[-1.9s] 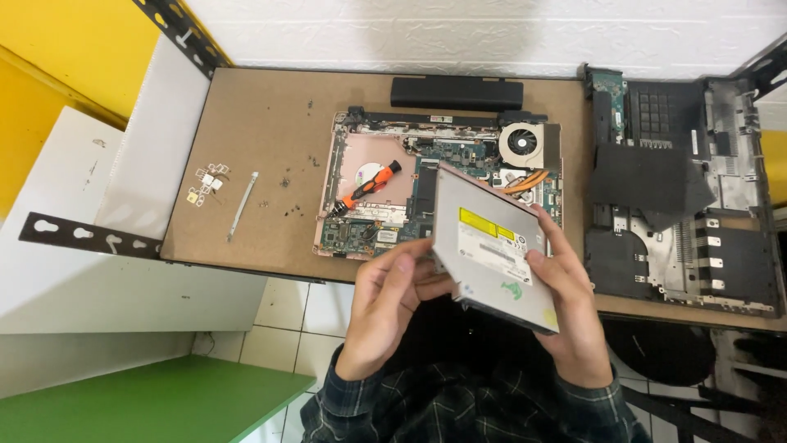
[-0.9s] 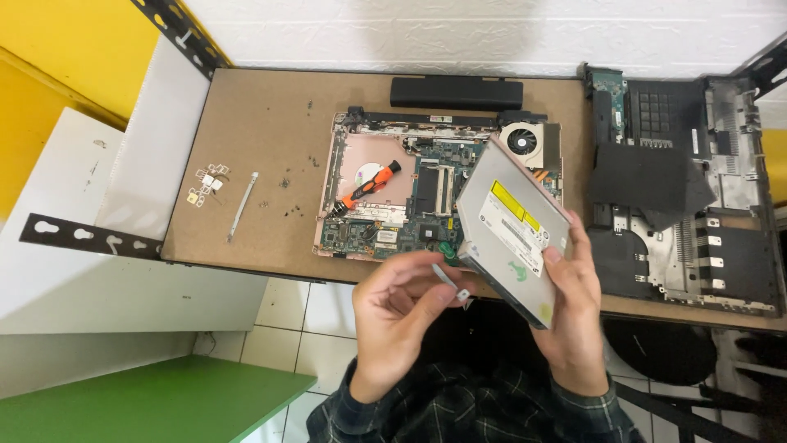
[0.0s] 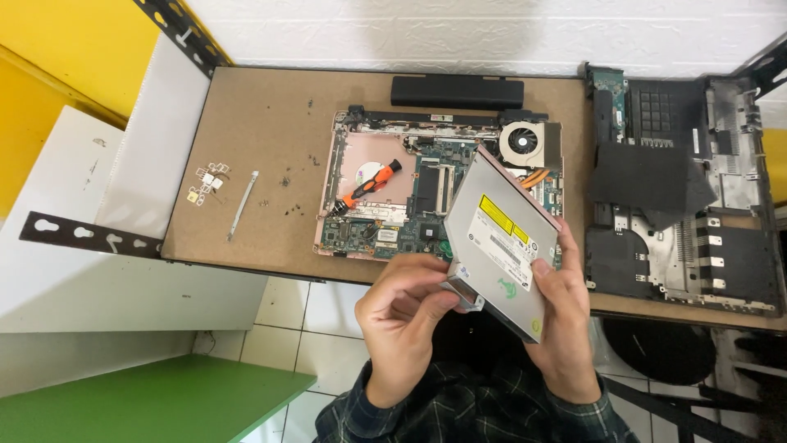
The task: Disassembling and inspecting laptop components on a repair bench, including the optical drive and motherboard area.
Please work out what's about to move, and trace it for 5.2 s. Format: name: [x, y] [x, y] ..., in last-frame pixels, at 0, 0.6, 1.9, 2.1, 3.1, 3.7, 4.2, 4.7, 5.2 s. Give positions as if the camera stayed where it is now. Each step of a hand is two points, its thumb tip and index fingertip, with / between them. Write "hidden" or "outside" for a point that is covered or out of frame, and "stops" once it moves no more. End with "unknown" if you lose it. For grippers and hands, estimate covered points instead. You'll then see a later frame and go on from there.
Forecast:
silver optical drive with yellow label: [502, 244] [516, 241] [535, 225] [525, 235] [512, 248] [506, 251] [492, 253] [488, 269] [493, 269]
small metal mounting bracket: [461, 297] [445, 277] [474, 287] [467, 284] [468, 279] [457, 280] [451, 285] [477, 327] [474, 329]
left hand: [453, 289]/[445, 279] [437, 291]/[427, 293] [468, 294]/[462, 287] [460, 290]/[452, 286] [462, 287]/[458, 267] [464, 292]/[440, 273] [464, 296]/[440, 287] [491, 341]/[447, 316] [493, 340]/[458, 328]
right hand: [539, 265]/[556, 218] [550, 262]/[565, 217] [516, 268]/[511, 225] [511, 270]/[504, 232] [509, 283]/[493, 249] [500, 287]/[492, 253] [496, 297]/[482, 267] [495, 323]/[472, 310] [506, 319]/[475, 303]

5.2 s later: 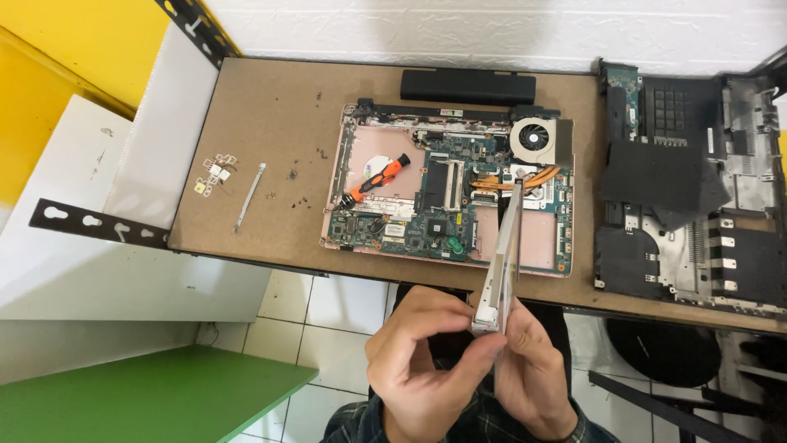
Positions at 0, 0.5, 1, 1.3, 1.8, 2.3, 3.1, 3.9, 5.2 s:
silver optical drive with yellow label: [502, 265] [537, 282] [567, 300] [571, 307] [575, 307] [573, 307] [577, 309] [501, 284] [490, 305]
small metal mounting bracket: [483, 324] [473, 317] [470, 317] [467, 320] [468, 315] [468, 319] [479, 305] [471, 299] [477, 320]
left hand: [503, 334]/[467, 322] [485, 329]/[455, 311] [466, 332]/[455, 315] [461, 336]/[453, 318] [472, 333]/[451, 308] [472, 335]/[452, 315] [468, 330]/[470, 308] [483, 317]/[460, 281] [490, 348]/[468, 308]
right hand: [513, 315]/[482, 299] [533, 328]/[525, 289] [549, 352]/[577, 297] [549, 360]/[593, 303] [549, 361]/[603, 303] [551, 362]/[605, 306] [554, 362]/[608, 309] [526, 313]/[498, 286] [514, 321]/[479, 314]

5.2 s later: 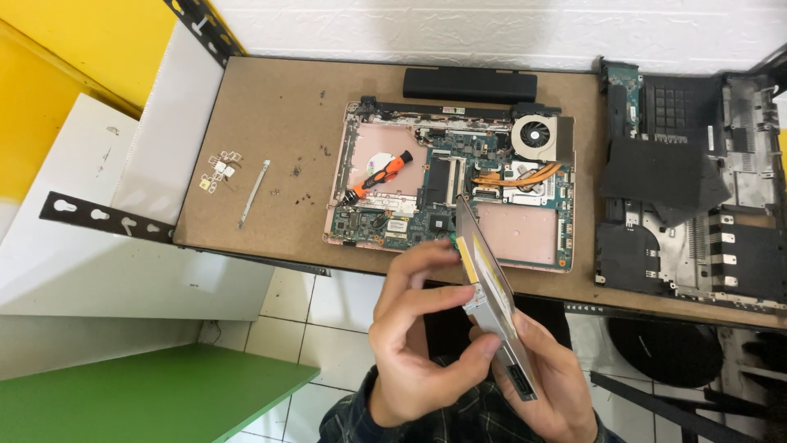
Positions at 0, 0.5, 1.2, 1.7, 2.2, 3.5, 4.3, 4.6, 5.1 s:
silver optical drive with yellow label: [492, 295] [493, 301] [493, 304] [510, 342] [526, 346] [526, 274] [527, 285] stops
small metal mounting bracket: [480, 306] [477, 314] [482, 322] [491, 332] [506, 335] [496, 271] [516, 283] [512, 280] [500, 278]
left hand: [492, 334]/[470, 294] [491, 343]/[468, 298] [471, 327]/[472, 309] [484, 344]/[480, 316] [492, 325]/[506, 319] [489, 272]/[494, 261] [506, 288]/[505, 269] [510, 287]/[502, 270] [499, 285]/[500, 266]
right hand: [516, 314]/[481, 307] [518, 320]/[481, 308] [516, 324]/[482, 310] [526, 331]/[490, 319] [536, 329]/[505, 324] [571, 274]/[530, 271] [540, 286]/[526, 256] [530, 269]/[528, 255] [515, 286]/[522, 274]

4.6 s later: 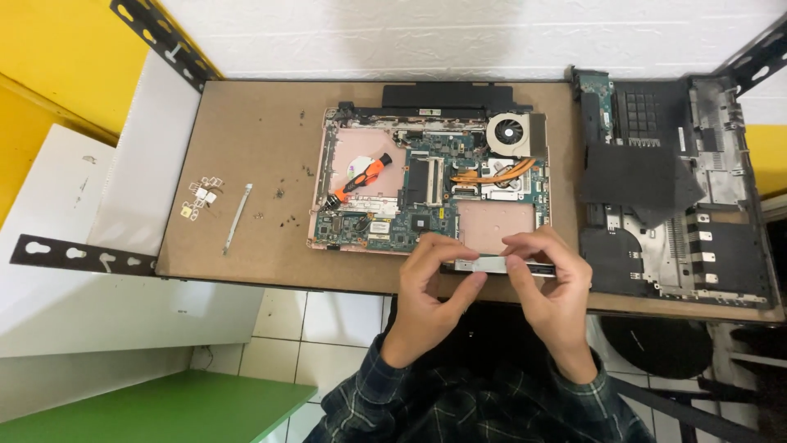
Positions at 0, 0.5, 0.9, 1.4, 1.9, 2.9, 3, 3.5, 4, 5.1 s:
small metal mounting bracket: [487, 265] [475, 263] [474, 266] [473, 262] [474, 261] [474, 267] [473, 267] [473, 267] [470, 264] [471, 260]
left hand: [484, 270]/[476, 254] [473, 269]/[473, 250] [472, 268]/[472, 249] [474, 274]/[470, 249] [470, 267]/[468, 247] [475, 271]/[473, 254] [474, 272]/[471, 256] [474, 271]/[470, 255] [473, 268]/[471, 254] [465, 260]/[475, 249]
right hand: [504, 254]/[503, 241] [491, 272]/[497, 260] [488, 274]/[491, 261] [493, 272]/[499, 261] [493, 269]/[497, 261] [491, 273]/[492, 263] [491, 272]/[492, 262] [491, 274]/[490, 260] [480, 269]/[486, 258] [485, 277]/[487, 258]

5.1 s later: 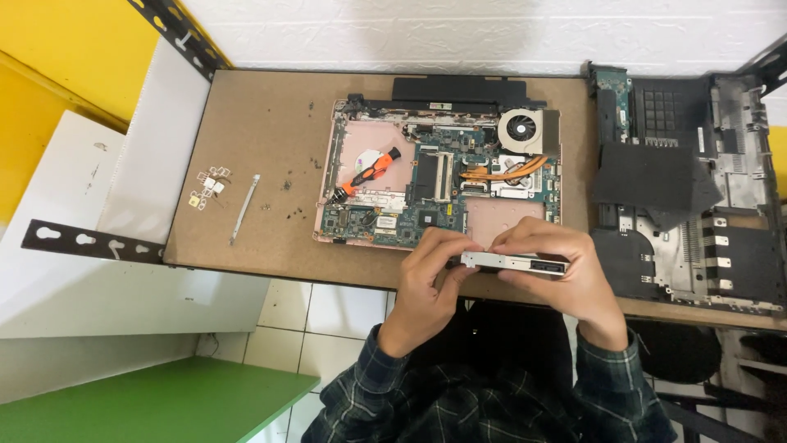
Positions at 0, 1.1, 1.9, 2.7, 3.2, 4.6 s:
left hand: [473, 259]/[483, 247] [258, 211]/[262, 205] [446, 258]/[456, 241] [448, 252]/[464, 233] [246, 215]/[238, 199] [260, 212]/[260, 187]

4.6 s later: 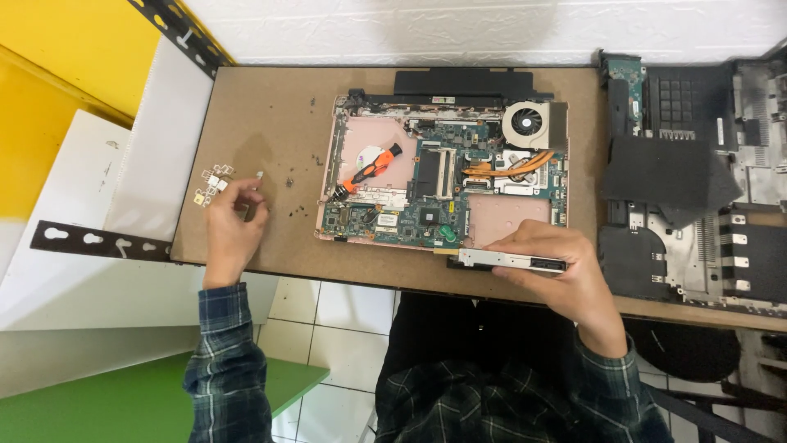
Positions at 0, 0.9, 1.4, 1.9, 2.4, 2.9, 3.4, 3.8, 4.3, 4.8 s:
left hand: [263, 210]/[262, 185] [321, 239]/[305, 210] [419, 307]/[407, 252] [465, 282]/[459, 241] [464, 261]/[484, 220] [466, 248]/[477, 243] [472, 265]/[477, 246] [454, 246]/[456, 225] [265, 213]/[250, 195] [303, 234]/[288, 205]

